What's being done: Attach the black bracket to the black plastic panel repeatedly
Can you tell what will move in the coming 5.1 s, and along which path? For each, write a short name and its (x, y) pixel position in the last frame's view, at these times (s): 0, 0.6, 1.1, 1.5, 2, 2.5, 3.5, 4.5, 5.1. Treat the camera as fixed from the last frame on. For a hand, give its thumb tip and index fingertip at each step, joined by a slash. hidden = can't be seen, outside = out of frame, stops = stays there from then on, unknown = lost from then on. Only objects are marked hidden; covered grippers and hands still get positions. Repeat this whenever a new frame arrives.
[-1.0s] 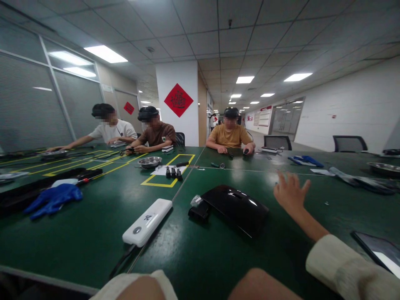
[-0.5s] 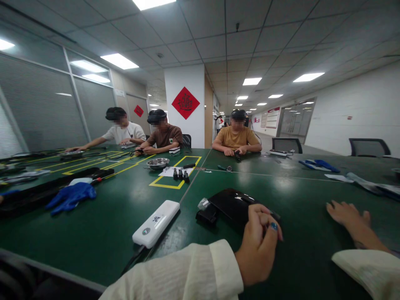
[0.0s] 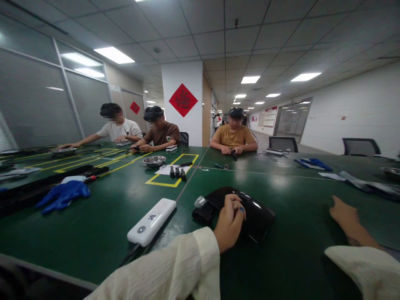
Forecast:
black bracket with metal end: (203, 210) (203, 210) (201, 206) (200, 204) (199, 201) (214, 182) (234, 198) (238, 201) (242, 200)
left hand: (240, 207)/(240, 203) (206, 185)/(205, 177) (215, 215)/(214, 181) (215, 212)/(210, 187) (202, 202)/(200, 184) (220, 184)/(207, 175) (237, 202)/(229, 197) (229, 196)/(230, 206) (237, 202)/(236, 209)

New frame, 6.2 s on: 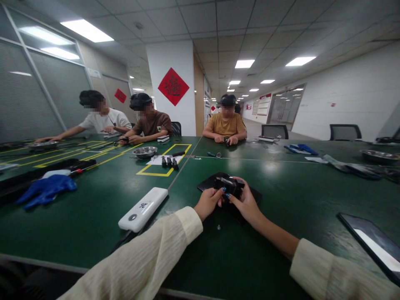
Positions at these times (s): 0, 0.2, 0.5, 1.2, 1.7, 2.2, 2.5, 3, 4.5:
left hand: (225, 188)/(221, 205) (225, 188)/(220, 204) (226, 187)/(224, 200) (217, 182)/(217, 181) (229, 192)/(227, 188) (224, 185)/(226, 187) (223, 184)/(227, 189) (222, 189)/(223, 193) (231, 191)/(234, 190)
right hand: (229, 194)/(234, 179) (229, 194)/(234, 180) (229, 194)/(235, 181) (230, 194)/(234, 183) (232, 192)/(231, 183) (231, 191)/(229, 188) (231, 190)/(229, 190) (233, 189)/(236, 195) (230, 197)/(232, 204)

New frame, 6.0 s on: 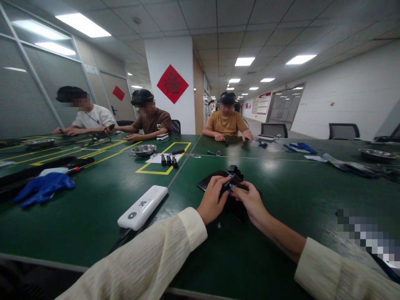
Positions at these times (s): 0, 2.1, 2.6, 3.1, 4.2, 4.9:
glossy black plastic panel: (230, 193) hidden hidden (250, 181) hidden (237, 188)
left hand: (227, 191)/(231, 179) (229, 234)/(214, 221) (227, 214)/(213, 218) (217, 176)/(215, 189) (213, 177)/(212, 190) (218, 182)/(217, 191)

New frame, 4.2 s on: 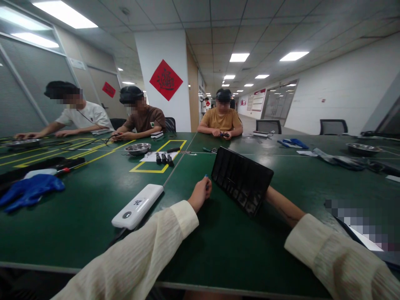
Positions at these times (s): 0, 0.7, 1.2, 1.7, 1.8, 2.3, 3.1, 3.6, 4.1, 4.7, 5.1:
glossy black plastic panel: hidden (232, 184) (223, 188) (223, 188) (222, 189) (219, 189) stops
left hand: (209, 174)/(208, 187) (213, 179)/(212, 188) (212, 179)/(214, 188) (214, 182)/(212, 193) (214, 181)/(212, 193) (212, 182)/(211, 193) (211, 179)/(212, 193) (213, 182)/(213, 193) (211, 179)/(211, 193) (212, 180)/(214, 192) (213, 181)/(215, 192)

